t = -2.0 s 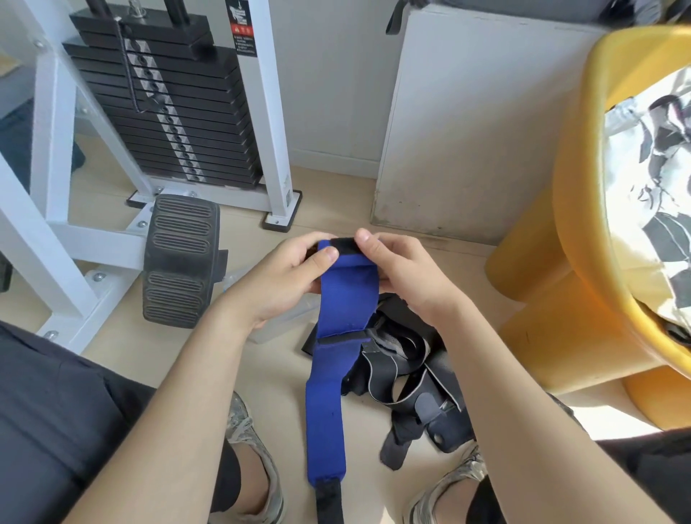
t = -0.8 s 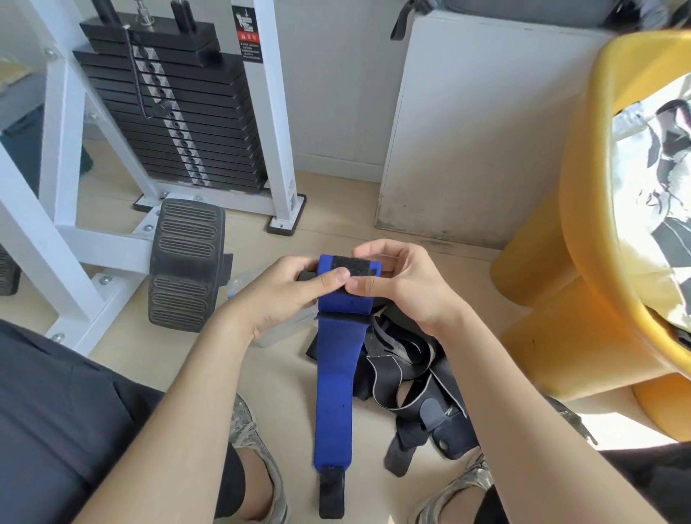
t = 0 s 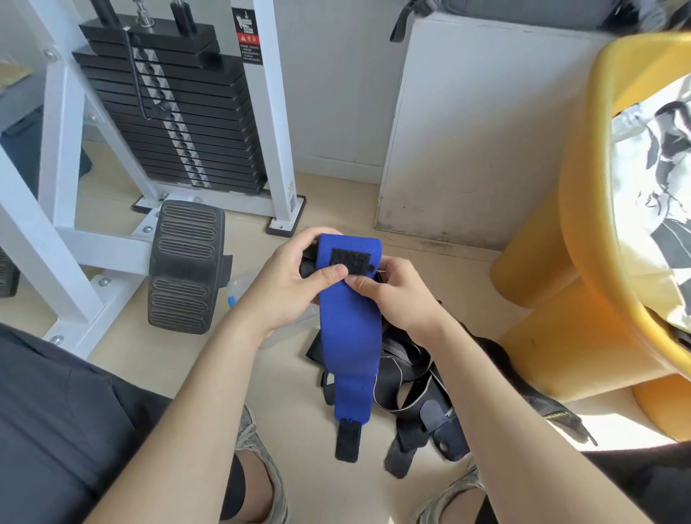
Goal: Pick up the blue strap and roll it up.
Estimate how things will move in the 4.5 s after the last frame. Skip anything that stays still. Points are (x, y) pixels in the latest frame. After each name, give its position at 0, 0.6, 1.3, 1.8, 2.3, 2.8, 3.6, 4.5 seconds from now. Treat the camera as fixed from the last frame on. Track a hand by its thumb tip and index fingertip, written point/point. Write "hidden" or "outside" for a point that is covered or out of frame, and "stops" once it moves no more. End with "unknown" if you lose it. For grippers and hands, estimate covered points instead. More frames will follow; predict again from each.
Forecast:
blue wrist strap: (350, 313) (342, 304) (351, 293) (331, 298) (351, 311) (380, 284) (347, 263) (336, 314)
left hand: (341, 268)/(342, 243) (335, 234)/(351, 239) (353, 265)/(344, 239) (313, 270)/(321, 233) (329, 288)/(340, 261) (327, 277)/(324, 293) (312, 263)/(303, 279) (314, 240)/(332, 241)
right hand: (349, 276)/(342, 267) (348, 261)/(350, 243) (359, 242)/(337, 257) (338, 294)/(328, 298) (356, 279)/(337, 286) (399, 251)/(382, 226) (408, 247)/(384, 244) (354, 242)/(328, 245)

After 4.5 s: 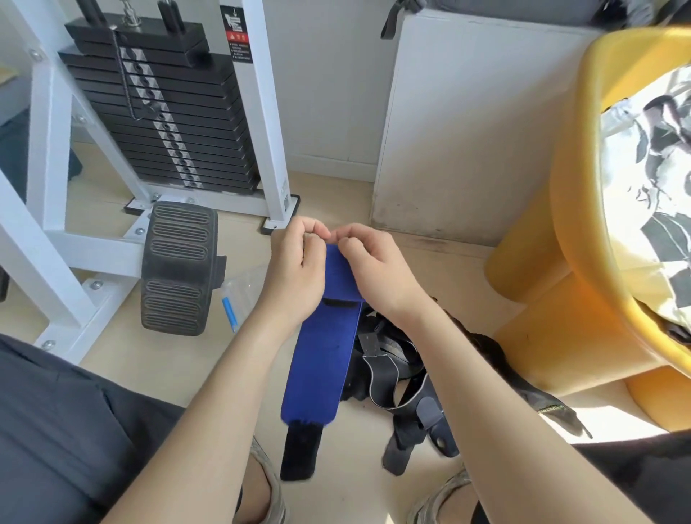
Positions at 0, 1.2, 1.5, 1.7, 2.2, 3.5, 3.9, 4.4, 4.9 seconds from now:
blue wrist strap: (330, 313) (342, 291) (346, 274) (334, 260) (367, 269) (362, 227) (361, 246) (353, 261) (345, 263)
left hand: (306, 239)/(325, 240) (327, 236)/(313, 224) (320, 248)/(331, 234) (316, 234)/(343, 258) (383, 284)/(369, 278) (353, 239)/(351, 262) (356, 247)/(344, 242) (339, 256)/(339, 240) (363, 277)/(347, 247)
right hand: (346, 241)/(320, 244) (351, 260)/(355, 238) (376, 261)/(345, 236) (356, 243)/(357, 230) (381, 241)/(378, 244) (371, 226)/(386, 232) (372, 233)/(370, 233) (360, 238)/(357, 241) (374, 227)/(361, 242)

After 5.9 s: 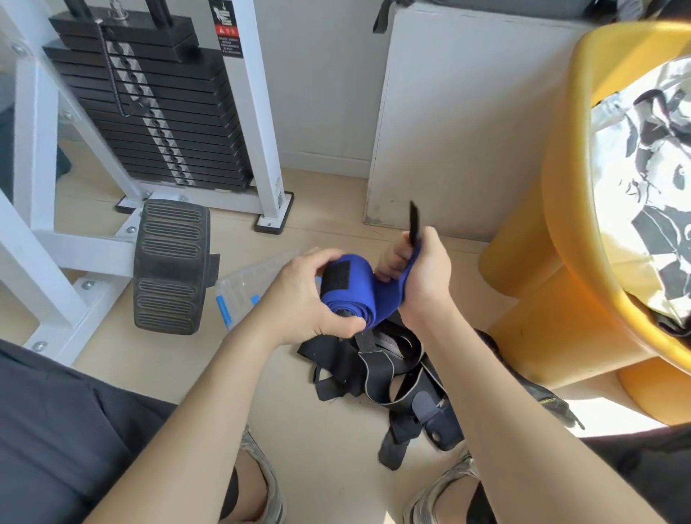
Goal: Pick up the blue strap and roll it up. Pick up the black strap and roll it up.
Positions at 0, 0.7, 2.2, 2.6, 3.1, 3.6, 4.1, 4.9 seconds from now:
blue wrist strap: (356, 290) (353, 282) (343, 269) (343, 279) (329, 297) (314, 344) (269, 365) (252, 358)
left hand: (362, 325)/(358, 263) (382, 329)/(359, 251) (348, 298)/(329, 217) (336, 250)/(315, 232) (303, 259)/(313, 280) (291, 344)/(305, 335) (286, 384)/(267, 361) (300, 363)/(305, 369)
right hand: (411, 239)/(408, 260) (375, 216)/(347, 249) (352, 238)/(335, 232) (347, 246)/(338, 251) (316, 278)/(321, 275) (302, 344)/(311, 335) (308, 372)/(310, 376) (389, 401)/(395, 387)

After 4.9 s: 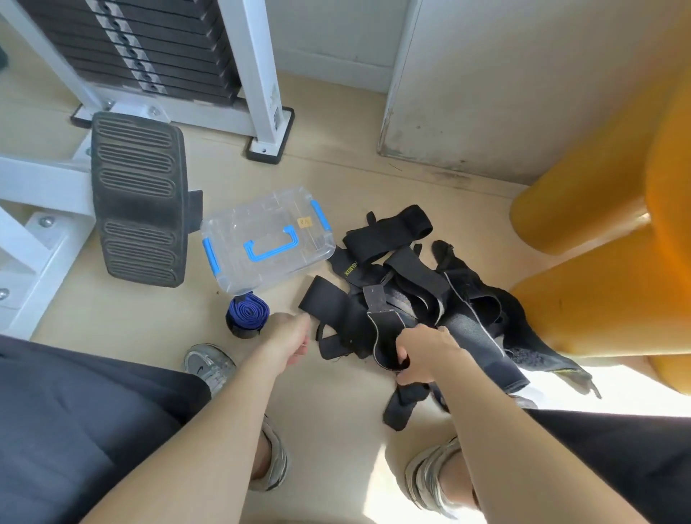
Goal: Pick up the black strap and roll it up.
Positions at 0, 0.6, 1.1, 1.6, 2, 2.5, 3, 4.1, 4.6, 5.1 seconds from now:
black strap with grey edging: (391, 335) (388, 286) (360, 340) (361, 350) (370, 342) (357, 348) (337, 331) (349, 358) (356, 351) (434, 311)
left hand: (303, 325)/(309, 333) (383, 295)/(376, 300) (331, 296)/(332, 278) (305, 364)/(315, 342) (370, 326)/(372, 316) (357, 298)/(355, 290) (300, 279)/(301, 267) (358, 337)/(355, 345) (360, 312)/(359, 318) (376, 332)/(369, 292)
right hand: (401, 369)/(408, 354) (374, 345)/(383, 328) (419, 386)/(421, 390) (408, 315)/(408, 297) (382, 295)/(405, 279) (369, 309)/(387, 324) (374, 374)/(380, 361) (439, 352)/(481, 331) (484, 295)/(476, 293) (522, 204)/(518, 173)

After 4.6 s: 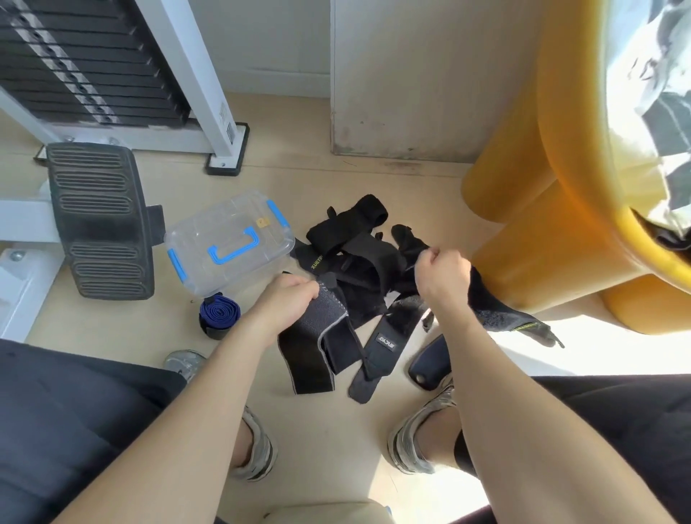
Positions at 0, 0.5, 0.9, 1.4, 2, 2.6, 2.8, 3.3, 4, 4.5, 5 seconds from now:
black strap with grey edging: (318, 330) (370, 275) (361, 261) (343, 273) (231, 306) (293, 264) (284, 248) (372, 232) (232, 273) (220, 246) (238, 224)
left hand: (314, 291)/(314, 297) (324, 302)/(317, 269) (339, 312)/(343, 260) (294, 310)/(294, 301) (268, 265)/(275, 261) (257, 263)/(255, 267) (257, 261)/(256, 256) (248, 247)/(257, 266) (202, 170)/(263, 210) (227, 181)/(255, 191) (194, 127)/(218, 107)
right hand: (428, 261)/(423, 260) (412, 161)/(399, 133) (328, 180)/(322, 160) (351, 212)/(370, 211) (258, 316)/(269, 286) (331, 216)/(305, 216) (351, 175)/(307, 163) (322, 121)/(350, 117) (323, 205)/(267, 211) (353, 182)/(334, 171) (254, 318)/(242, 298)

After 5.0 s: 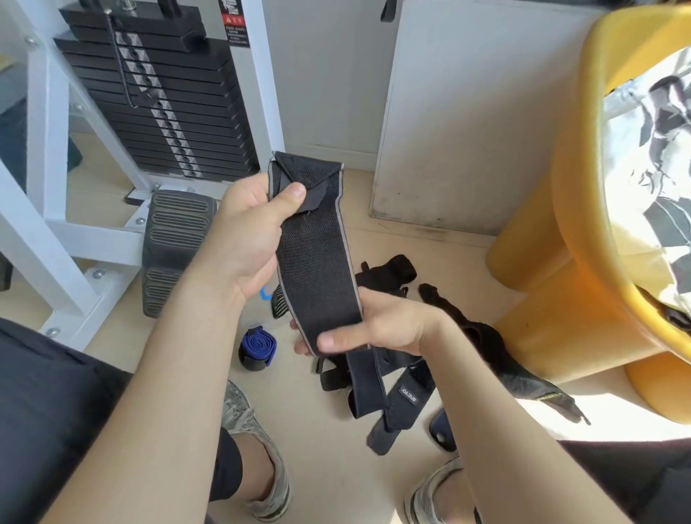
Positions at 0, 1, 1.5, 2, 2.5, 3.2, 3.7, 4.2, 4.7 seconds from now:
black strap with grey edging: (315, 265) (320, 292) (340, 294) (349, 349) (301, 327) (321, 310) (329, 311) (327, 310) (331, 305)
left hand: (300, 194)/(319, 183) (322, 209)/(332, 196) (301, 314)/(347, 289) (335, 330)/(318, 346) (300, 215)/(318, 227) (330, 201)/(343, 225) (343, 226)/(358, 232) (338, 219)/(348, 232) (338, 228)/(343, 224)
right hand: (316, 341)/(302, 326) (355, 406)/(358, 398) (384, 268)/(383, 260) (360, 232)/(378, 188) (260, 311)/(301, 224) (336, 240)/(340, 218) (352, 219)/(361, 221) (351, 229)/(346, 225) (351, 230)/(354, 220)

